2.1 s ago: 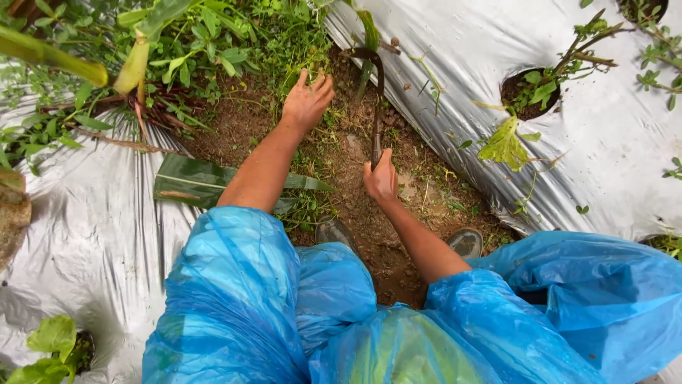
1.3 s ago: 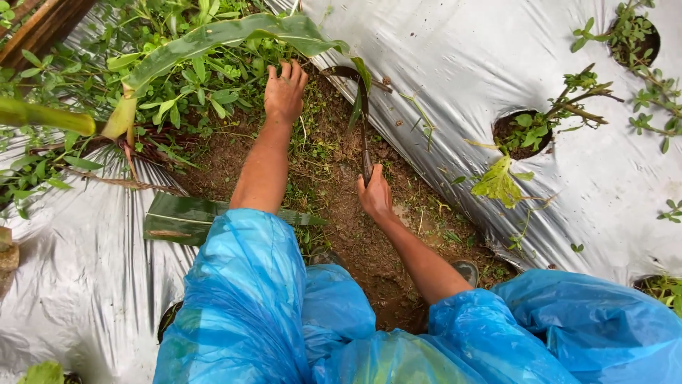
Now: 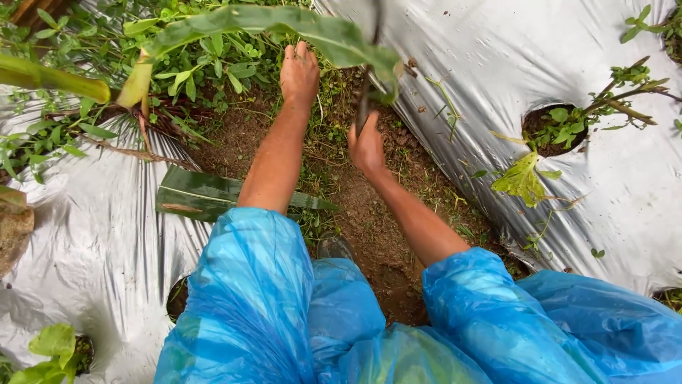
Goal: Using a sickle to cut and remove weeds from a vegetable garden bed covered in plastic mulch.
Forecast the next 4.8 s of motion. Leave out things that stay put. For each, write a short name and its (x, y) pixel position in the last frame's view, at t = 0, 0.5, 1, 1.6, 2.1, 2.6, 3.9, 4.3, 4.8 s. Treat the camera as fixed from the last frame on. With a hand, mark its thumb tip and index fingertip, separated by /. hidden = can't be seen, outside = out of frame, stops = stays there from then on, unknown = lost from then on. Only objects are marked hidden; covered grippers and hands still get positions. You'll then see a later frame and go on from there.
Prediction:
curved metal sickle: (369, 75) (377, 68) (379, 68) (385, 77) (359, 117) (346, 135) (367, 110) (341, 149) (331, 159)
clump of small green weeds: (328, 87) (330, 88) (327, 91) (326, 94) (325, 93) (323, 105) (320, 120) (319, 125) (310, 134)
left hand: (308, 78)/(300, 63) (309, 85)/(310, 57) (307, 90)/(303, 75) (306, 95)/(299, 77) (296, 88)/(305, 72) (297, 100)/(303, 82) (303, 127)/(302, 103) (287, 125)/(303, 108) (287, 128)/(299, 118)
right hand: (353, 125)/(361, 120) (361, 117)/(367, 112) (361, 126)/(367, 122) (368, 128)/(372, 124) (355, 170)/(357, 164) (341, 186)/(343, 182) (351, 165)/(356, 160) (334, 199)/(351, 181) (333, 204)/(334, 200)

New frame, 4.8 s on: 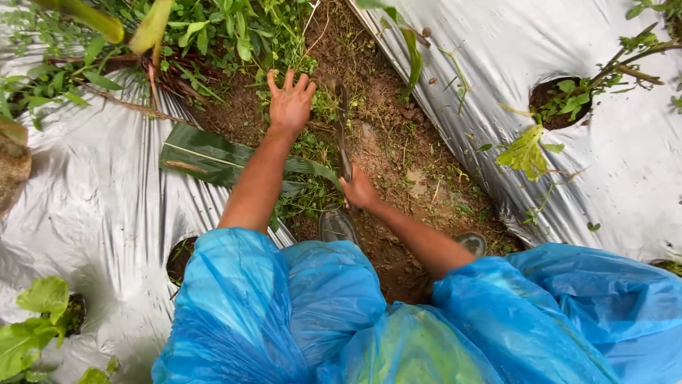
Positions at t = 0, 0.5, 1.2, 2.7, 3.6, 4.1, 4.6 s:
curved metal sickle: (342, 133) (378, 62) (385, 55) (346, 137) (354, 89) (384, 79) (360, 132)
clump of small green weeds: (322, 107) (317, 118) (319, 124) (325, 113) (310, 104) (318, 108) (314, 111)
left hand: (298, 100)/(311, 91) (303, 140)/(297, 113) (305, 147)/(301, 122) (346, 124)/(320, 86) (323, 131)/(318, 115) (320, 130)/(312, 113) (322, 135)/(315, 124)
right hand: (341, 179)/(342, 175) (364, 118)/(370, 114) (365, 110)/(371, 103) (346, 185)/(351, 183) (368, 153)/(371, 146) (386, 148)/(390, 143) (366, 189)/(373, 176)

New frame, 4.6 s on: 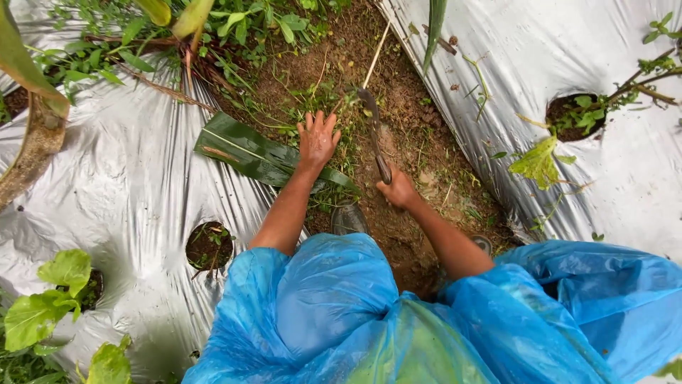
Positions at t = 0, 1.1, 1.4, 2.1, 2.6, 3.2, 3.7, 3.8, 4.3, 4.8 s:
curved metal sickle: (375, 130) (372, 126) (386, 109) (401, 98) (371, 130) (372, 136) (400, 126) (407, 117) (380, 147) (374, 140)
clump of small green weeds: (332, 107) (334, 121) (333, 115) (333, 119) (328, 116) (320, 111) (291, 114) (287, 116) (282, 121) (277, 117)
left hand: (338, 130)/(332, 119) (332, 133)/(326, 133) (326, 133)/(321, 131) (316, 125)/(307, 116) (305, 122)/(297, 109) (292, 110)/(283, 111) (361, 125)/(340, 70) (344, 123)/(330, 80) (324, 111)/(321, 95) (318, 116)/(310, 98)
right hand: (377, 186)/(385, 174) (364, 177)/(364, 183) (375, 166)/(378, 166) (381, 159)/(386, 155) (371, 179)/(374, 171) (371, 188)/(375, 182) (376, 179)/(382, 176) (381, 168)/(383, 172) (367, 200)/(372, 200) (365, 192)/(367, 190)

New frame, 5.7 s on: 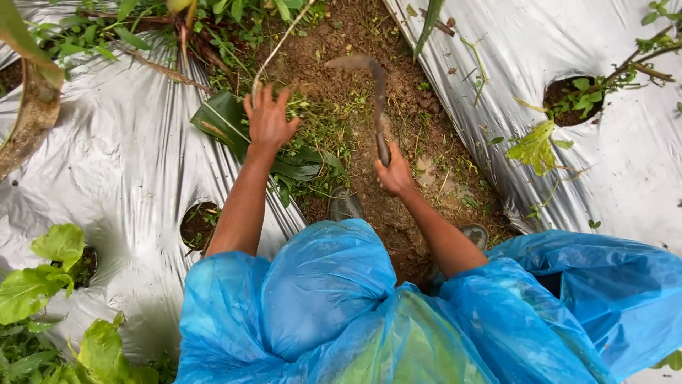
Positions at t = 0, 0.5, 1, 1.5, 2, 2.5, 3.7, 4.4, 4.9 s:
curved metal sickle: (379, 105) (334, 116) (304, 171) (317, 150) (316, 143) (409, 103) (419, 112) (450, 87) (419, 117)
detached dark green corn leaf: (237, 130) (263, 157) (271, 150) (277, 127) (300, 120) (299, 130) stops
left hand: (297, 118)/(287, 90) (239, 112)/(207, 95) (240, 104)/(229, 97) (242, 96)/(231, 89) (247, 106)/(240, 98) (282, 82)/(269, 66) (362, 99)/(354, 86) (350, 95)/(350, 91) (374, 104)/(359, 93)
right hand: (376, 162)/(381, 152) (353, 147)/(358, 153) (335, 175)/(353, 185) (348, 155)/(370, 162) (357, 148)/(375, 162) (408, 133)/(419, 136) (403, 160)/(412, 155) (413, 134)/(413, 136) (401, 162)/(404, 163)

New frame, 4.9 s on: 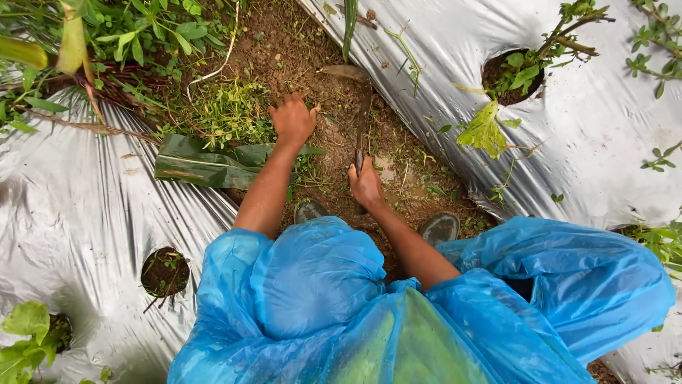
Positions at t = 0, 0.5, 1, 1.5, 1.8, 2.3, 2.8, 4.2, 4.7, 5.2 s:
curved metal sickle: (362, 115) (363, 113) (390, 78) (353, 128) (359, 118) (392, 88) (341, 128) (303, 3) (283, 0) outside
clump of small green weeds: (229, 112) (229, 112) (229, 112) (229, 112) (229, 112) (229, 112) (229, 112) (253, 108) stops
left hand: (313, 110)/(296, 102) (310, 109)/(298, 95) (304, 101)/(304, 104) (298, 104)/(301, 109) (299, 108)/(302, 110) (288, 116)/(293, 119) (279, 107)/(258, 82) (246, 103)/(221, 70) (247, 104)/(207, 69) (245, 104)/(206, 73)
right hand: (352, 165)/(357, 164) (352, 165)/(359, 165) (364, 133)/(366, 132) (346, 175)/(351, 175) (347, 165)/(347, 164) (356, 140)/(358, 140) (337, 179)/(341, 175) (302, 69)/(312, 71) (289, 62)/(294, 67) (310, 59)/(323, 52)

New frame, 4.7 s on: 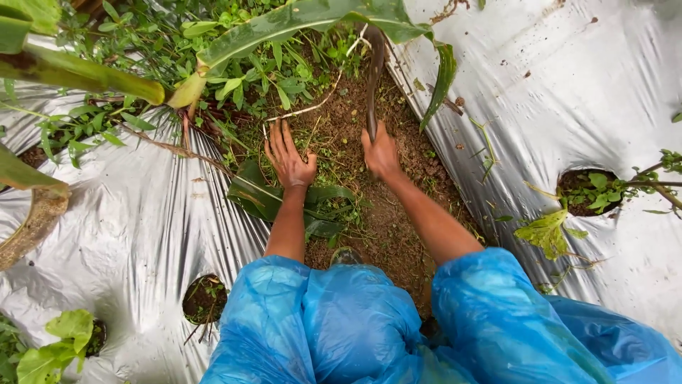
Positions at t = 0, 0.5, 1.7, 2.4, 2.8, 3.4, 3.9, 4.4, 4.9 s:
curved metal sickle: (373, 77) (393, 76) (370, 120) (386, 138) (377, 130) (402, 90) (383, 105) (368, 123) (326, 126)
clump of small green weeds: (320, 165) (319, 164) (317, 160) (320, 160) (322, 161) (323, 157) (325, 159) (324, 157) (314, 150)
thin white string: (325, 100) (325, 100) (325, 100) (325, 100) (325, 100) (325, 100) (331, 73) (299, 104) hidden
left hand: (310, 156)/(284, 121) (308, 156)/(281, 123) (311, 156)/(283, 124) (312, 156)/(284, 126) (312, 156)/(284, 126) (312, 155)/(284, 126) (311, 153)/(283, 126) (312, 153)/(278, 125) (310, 152)/(271, 129)
right hand: (363, 132)/(366, 136) (382, 129)/(394, 123) (369, 170)/(376, 172) (386, 187)/(390, 186) (373, 179)/(377, 181) (376, 136)/(378, 140) (371, 155)/(373, 157) (367, 182)/(376, 180) (346, 181)/(354, 178)

